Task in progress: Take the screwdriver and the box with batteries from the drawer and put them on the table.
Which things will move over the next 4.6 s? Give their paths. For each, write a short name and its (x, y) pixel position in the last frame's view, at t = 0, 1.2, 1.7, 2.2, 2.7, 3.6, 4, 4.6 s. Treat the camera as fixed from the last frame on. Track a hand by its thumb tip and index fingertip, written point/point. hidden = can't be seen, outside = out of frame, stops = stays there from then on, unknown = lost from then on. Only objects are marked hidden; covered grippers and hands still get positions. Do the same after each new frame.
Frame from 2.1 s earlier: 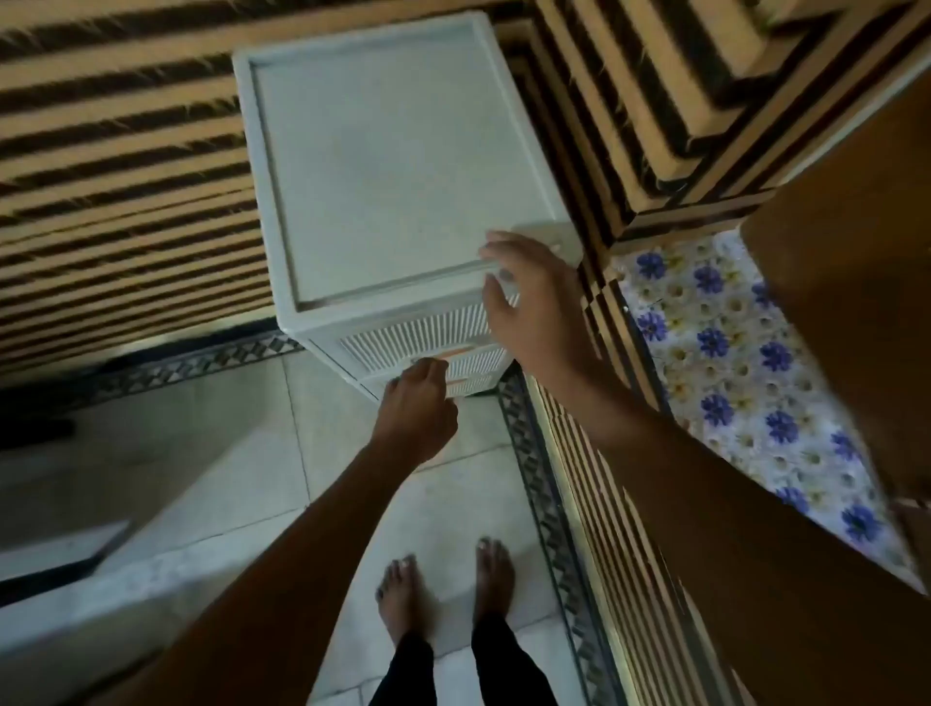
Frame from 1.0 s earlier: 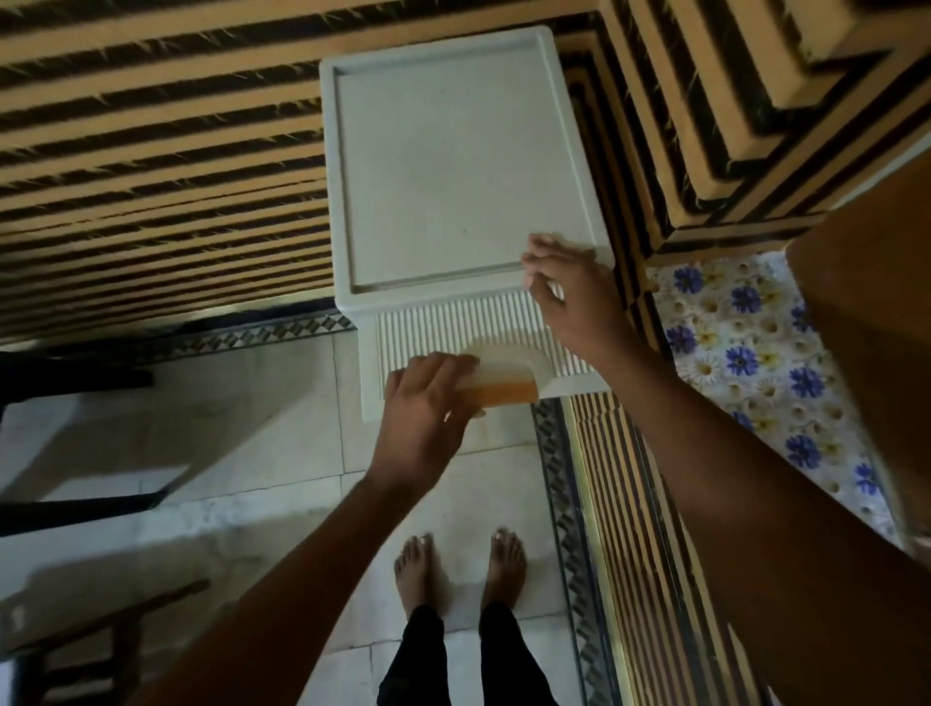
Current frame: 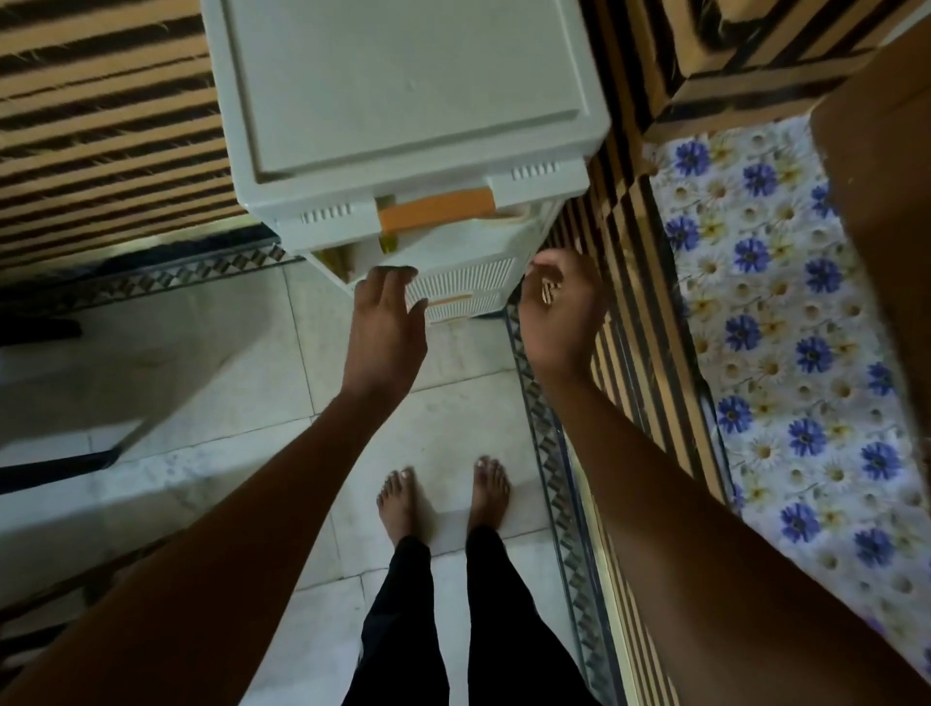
white ribbed drawer flap with orange handle: (433, 205) (433, 205) (433, 205) (433, 205) (433, 205) (460, 287) (452, 239) (467, 234)
yellow screwdriver: (388, 242) (420, 305) (381, 200) (352, 27) (366, 57) stops
cream plastic box with batteries: (502, 221) (515, 281) (541, 194) outside stops
left hand: (416, 302)/(407, 275) (423, 319)/(429, 321) (378, 235)/(382, 251) (365, 75)/(331, 55) (320, 81)/(325, 85) (312, 214)/(309, 121) (317, 207)/(307, 124) (314, 205)/(303, 124)
right hand: (537, 275)/(537, 265) (508, 311)/(505, 316) (534, 250)/(531, 247) (462, 36)/(453, 50) (471, 119)/(472, 128) (494, 427)/(481, 397) (437, 315)/(448, 275) (337, 268)/(399, 269)

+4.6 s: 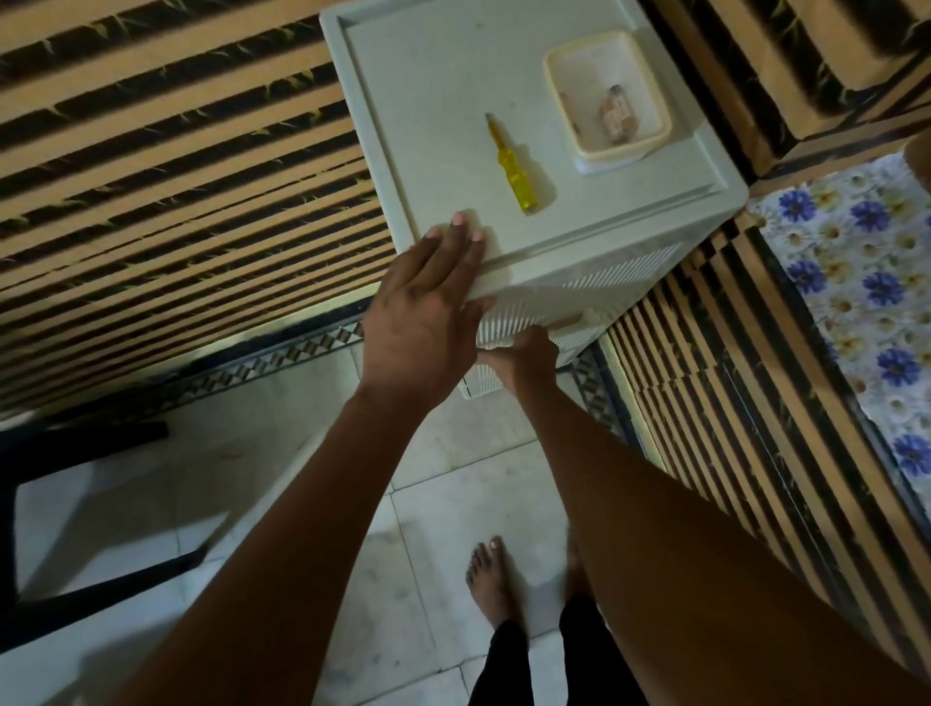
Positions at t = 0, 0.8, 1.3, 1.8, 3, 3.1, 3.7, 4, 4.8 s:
white ribbed drawer flap with orange handle: (560, 298) (537, 330) stops
yellow screwdriver: (512, 166) (508, 147) (496, 146) (442, 187) hidden hidden hidden hidden outside
cream plastic box with batteries: (607, 99) (607, 99) (603, 106) (559, 100) hidden hidden hidden hidden outside
left hand: (478, 299)/(468, 230) (527, 168)/(489, 174) (500, 167)/(508, 180) (457, 210)/(471, 217) unknown
right hand: (460, 350)/(510, 341) (674, 153)/(684, 154) (633, 124)/(647, 148) (627, 125)/(649, 168) unknown

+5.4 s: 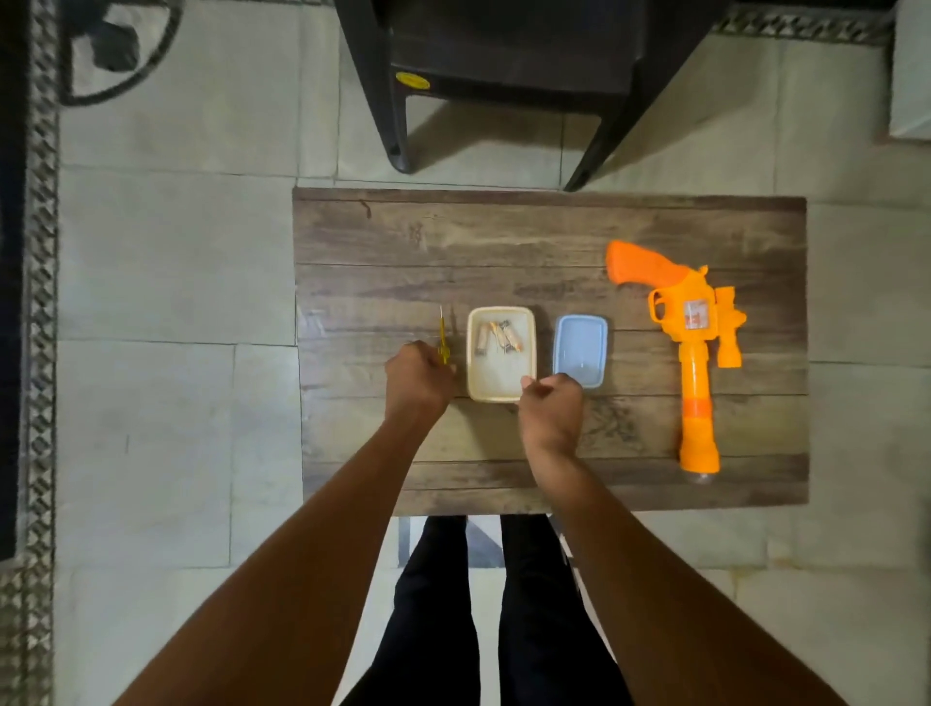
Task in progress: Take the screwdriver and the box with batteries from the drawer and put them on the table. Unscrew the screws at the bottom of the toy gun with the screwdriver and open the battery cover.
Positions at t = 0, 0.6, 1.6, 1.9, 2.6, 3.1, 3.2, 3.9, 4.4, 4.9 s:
left hand: (446, 364)/(439, 366) (440, 364)/(430, 361) outside outside outside outside outside outside outside outside
right hand: (527, 378)/(527, 391) (512, 390)/(519, 396) outside outside outside outside unknown

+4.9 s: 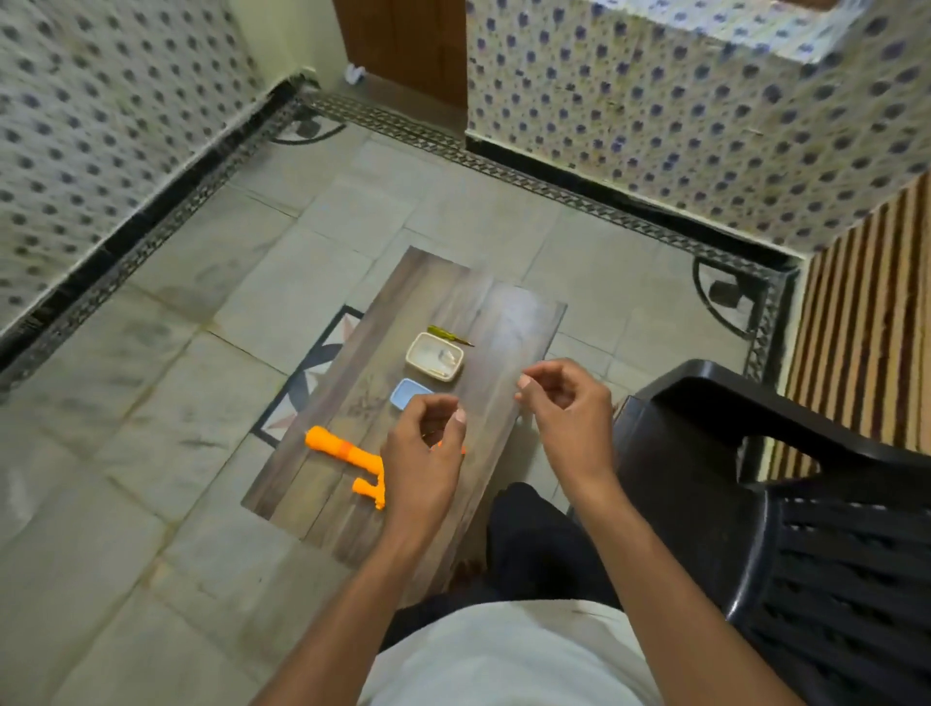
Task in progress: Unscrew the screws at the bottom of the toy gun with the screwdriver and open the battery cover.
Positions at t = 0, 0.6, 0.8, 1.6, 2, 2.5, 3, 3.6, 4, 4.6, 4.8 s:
yellow screwdriver: (448, 336) (448, 336) (448, 336) (448, 336) (448, 336) (448, 336) (441, 330) (447, 323) (420, 396) (418, 413) (423, 410)
left hand: (456, 410)/(457, 403) (425, 288)/(423, 278) (425, 304)/(422, 299) (405, 352)/(401, 351) (415, 354)/(411, 351) (459, 392)/(454, 390) (424, 425)/(413, 431) (424, 448)/(404, 495) (417, 450)/(411, 469) (407, 453)/(394, 472) (409, 445)/(388, 463)
right hand: (523, 380)/(523, 376) (466, 250)/(462, 246) (452, 271)/(448, 270) (412, 325)/(410, 325) (424, 329)/(422, 329) (480, 331)/(480, 329) (450, 335)/(447, 331) (457, 327)/(448, 322) (434, 397)/(424, 396) (424, 417)/(423, 418) (428, 415)/(418, 403)

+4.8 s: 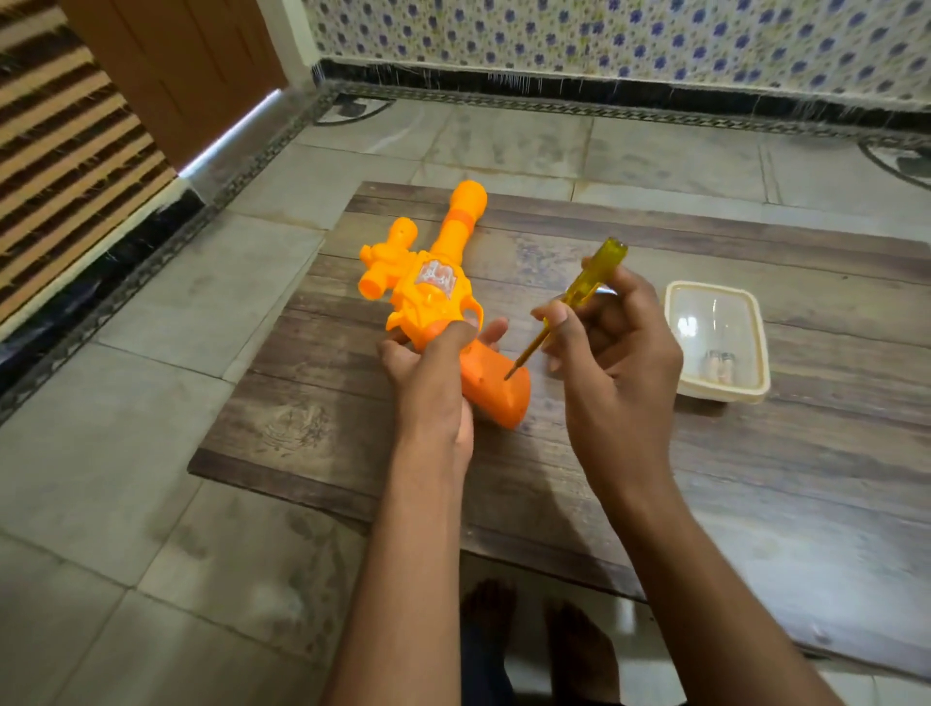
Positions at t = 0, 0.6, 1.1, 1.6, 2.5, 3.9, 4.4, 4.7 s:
yellow screwdriver: (570, 303) (547, 309) (514, 319) (519, 332) (504, 341) (521, 341) (528, 350) (533, 345)
orange toy gun: (441, 271) (441, 276) (431, 276) (442, 280) (436, 290) stops
left hand: (481, 325)/(439, 309) (502, 339)/(480, 305) (494, 338)/(463, 299) (498, 340)/(475, 309) (492, 344)/(469, 318) stops
right hand: (561, 305)/(583, 270) (539, 319)/(592, 241) (511, 337)/(530, 268) (530, 339)/(520, 281) (529, 336)/(504, 278) (533, 335)/(520, 287) (543, 319)/(536, 298) (559, 318)/(548, 282)

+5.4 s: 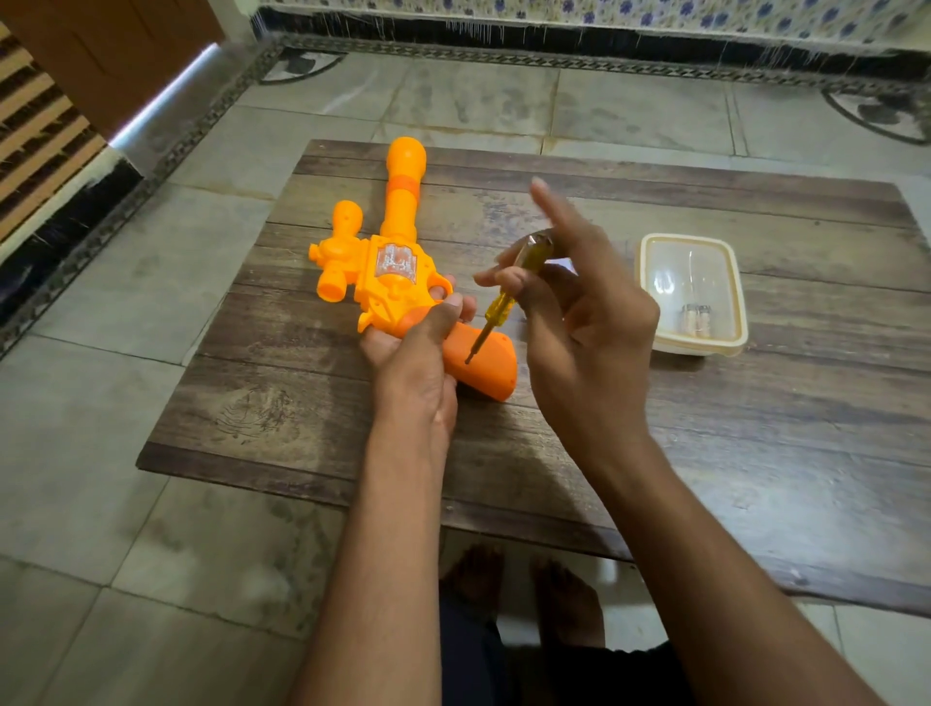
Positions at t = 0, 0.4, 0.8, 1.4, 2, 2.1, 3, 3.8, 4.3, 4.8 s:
yellow screwdriver: (506, 297) (503, 293) (500, 290) (497, 292) (492, 281) (498, 282) (499, 287) (497, 293) (508, 288) (504, 283)
right hand: (522, 271)/(538, 203) (512, 271)/(532, 204) (503, 276)/(522, 197) (485, 298)/(498, 216) (493, 300)/(523, 195) (498, 303)/(526, 199) (484, 279)/(512, 199) (491, 279)/(505, 205) (516, 276)/(539, 189) (498, 278)/(522, 195)

